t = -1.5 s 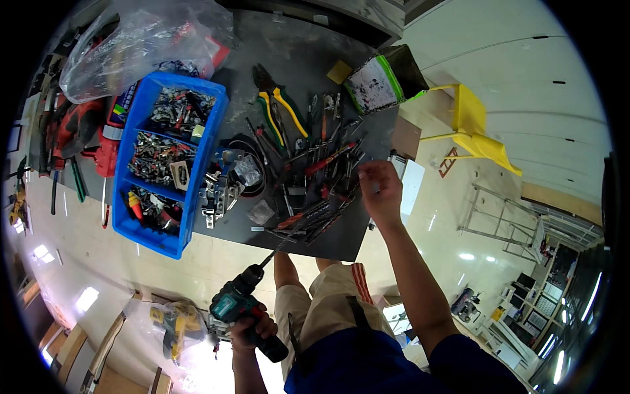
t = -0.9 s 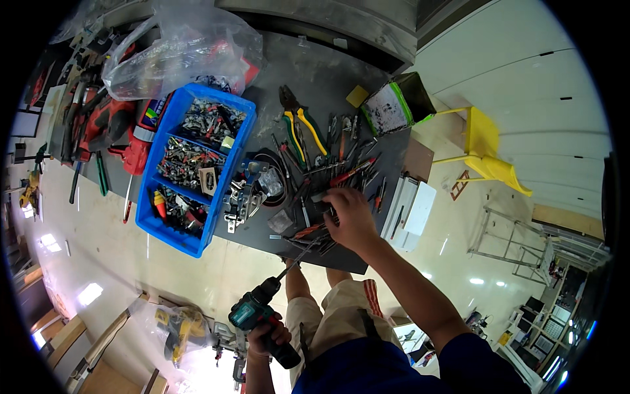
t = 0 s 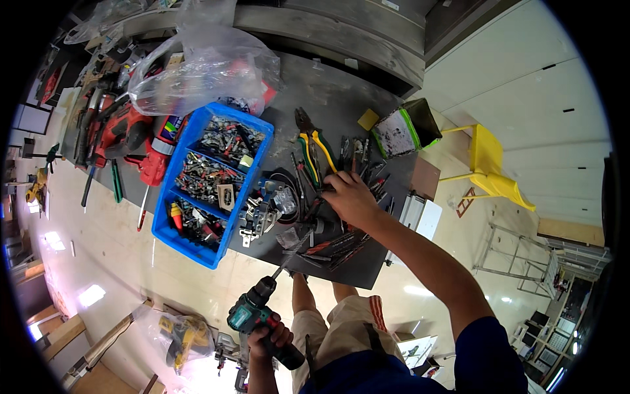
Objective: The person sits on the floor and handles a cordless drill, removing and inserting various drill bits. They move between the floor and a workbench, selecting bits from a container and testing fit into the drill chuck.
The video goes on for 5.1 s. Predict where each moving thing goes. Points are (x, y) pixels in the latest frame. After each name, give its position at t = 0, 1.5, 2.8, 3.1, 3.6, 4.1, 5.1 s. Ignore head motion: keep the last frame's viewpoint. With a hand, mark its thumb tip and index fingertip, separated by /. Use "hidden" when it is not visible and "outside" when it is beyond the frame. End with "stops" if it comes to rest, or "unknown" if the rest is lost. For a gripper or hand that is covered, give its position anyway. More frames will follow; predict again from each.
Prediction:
teal and black cordless drill: (252, 311) outside outside outside outside stops
left hand: (264, 330)/(277, 320) outside outside outside outside stops
right hand: (331, 202)/(329, 200) outside unknown

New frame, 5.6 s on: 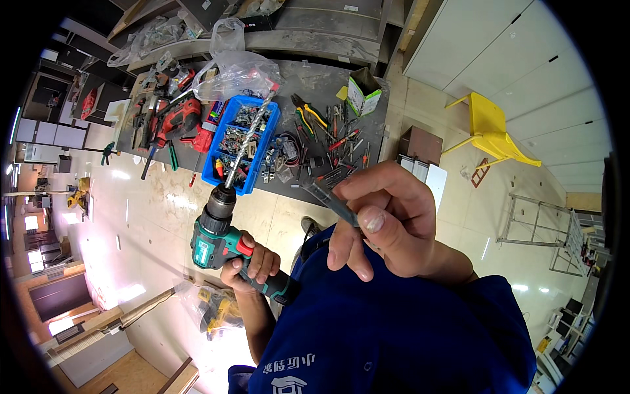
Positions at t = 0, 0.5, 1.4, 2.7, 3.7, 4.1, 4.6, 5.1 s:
short dark steel drill bit: (340, 207) (343, 202) (364, 182) (375, 192) (375, 206) (327, 195) (312, 172) (294, 174)
left hand: (236, 263)/(249, 241) (236, 262)/(250, 240) (236, 261)/(249, 240) (239, 265)/(251, 244) (242, 268)/(254, 248) (244, 272)/(261, 247) (251, 274)/(268, 248) (253, 274)/(266, 250)
right hand: (374, 213)/(337, 188) (383, 206)/(342, 187) (376, 192)/(337, 178) (394, 183)/(357, 185) (394, 188)/(346, 209) (351, 219)/(338, 197) (309, 181)/(292, 178) (297, 161)/(299, 177)

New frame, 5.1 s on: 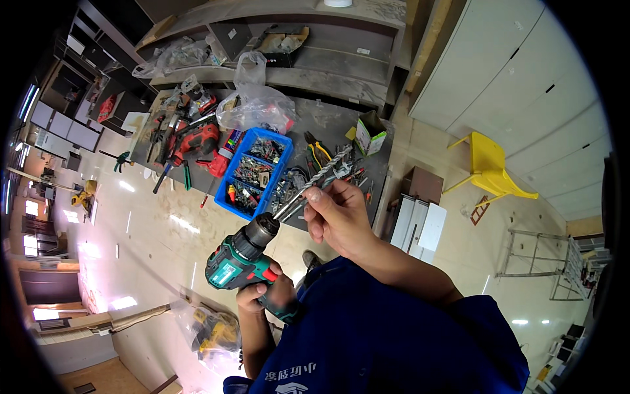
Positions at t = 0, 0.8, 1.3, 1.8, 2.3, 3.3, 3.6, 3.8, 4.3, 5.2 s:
teal and black cordless drill: (239, 262) (237, 262) (235, 273) (223, 301) (229, 294) (229, 296) (224, 293) (224, 293) (227, 287) (225, 283)
short dark steel drill bit: (310, 200) (303, 223) (307, 265) (297, 276) (298, 277) (293, 282) (287, 282) stops
left hand: (262, 288)/(276, 267) (260, 286)/(272, 261) (279, 275)/(266, 255) (269, 292)/(256, 273) (272, 289)/(261, 269) (274, 287)/(263, 270) (265, 286)/(255, 269) (265, 286)/(256, 269) (268, 273)/(257, 260) (263, 266)/(252, 258)
right hand: (313, 189)/(313, 204) (308, 220)/(293, 219) (307, 274)/(292, 265) (320, 274)/(315, 263) (316, 277)/(312, 270) (315, 285)/(312, 276) (313, 289)/(314, 278) (313, 290)/(316, 278) (321, 293)/(320, 285) (312, 300)/(313, 289)

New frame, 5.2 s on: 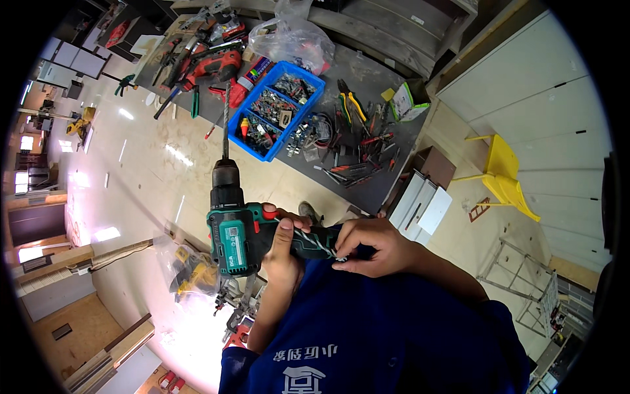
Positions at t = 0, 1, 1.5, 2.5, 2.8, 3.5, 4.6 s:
teal and black cordless drill: (237, 234) (220, 237) (241, 232) (256, 234) (261, 242) (270, 237) (276, 215)
short dark steel drill bit: (313, 241) (292, 232) (350, 188) (373, 175) (379, 188) (390, 172) (400, 161)
left hand: (289, 220)/(275, 207) (262, 216)/(250, 208) (278, 251)/(283, 213) (280, 274)/(299, 243) (293, 283)/(307, 248) (300, 278)/(308, 242) (290, 259)/(309, 234)
right hand: (340, 268)/(345, 256) (327, 247)/(318, 217) (384, 174)/(373, 174) (397, 180)/(400, 159) (405, 187)/(404, 164) (412, 167)/(410, 156) (421, 170)/(413, 154)

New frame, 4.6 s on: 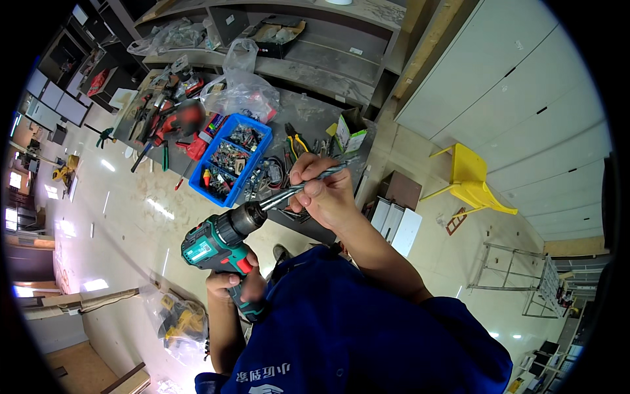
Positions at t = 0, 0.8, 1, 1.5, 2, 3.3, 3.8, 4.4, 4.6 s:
teal and black cordless drill: (218, 245) (215, 240) (213, 240) (210, 239) (202, 257) (206, 263) (218, 263) (245, 246) (250, 251)
short dark steel drill bit: (305, 185) (302, 185) (297, 179) (281, 176) (351, 212) (318, 212) stops
left hand: (232, 281)/(249, 261) (230, 277)/(250, 256) (228, 274)/(247, 252) (224, 271)/(241, 250) (231, 272)/(233, 250) (235, 276)/(235, 276) (228, 262)/(227, 258) (238, 244)/(235, 234) (256, 256)/(247, 251)
right hand: (314, 189)/(306, 176) (302, 186)/(298, 169) (294, 180)/(289, 160) (283, 173)/(278, 154) (350, 181)/(341, 184) (216, 227)/(218, 231) (222, 212)/(230, 234) (242, 193)/(250, 218) (260, 201)/(262, 215)

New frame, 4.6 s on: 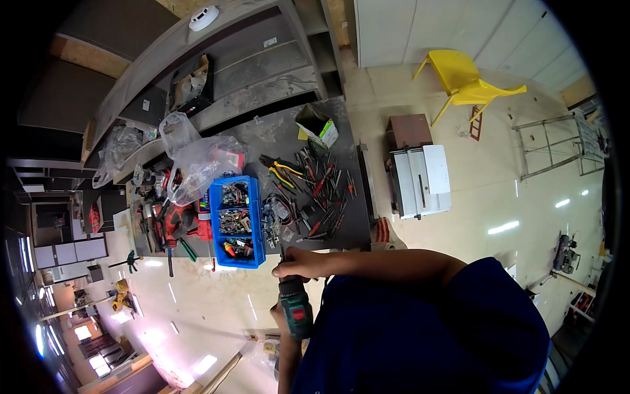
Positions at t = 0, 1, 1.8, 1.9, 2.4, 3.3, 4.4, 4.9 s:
teal and black cordless drill: (295, 306) (298, 277) (285, 274) (288, 275) (270, 271) (314, 261) (284, 265) (280, 278)
left hand: (306, 299)/(296, 299) (293, 272)/(286, 264) (280, 269)/(276, 255) (285, 270)/(280, 256) (277, 276)/(270, 269) (298, 261)/(298, 247) (288, 271)/(285, 257) (286, 294)/(285, 283)
right hand: (272, 275)/(284, 278) (278, 237)/(292, 252) (279, 237)/(281, 238) (283, 236)/(284, 238) (313, 209)/(319, 207) (313, 228)/(316, 234) (297, 237)/(308, 245) (315, 266)/(303, 257)

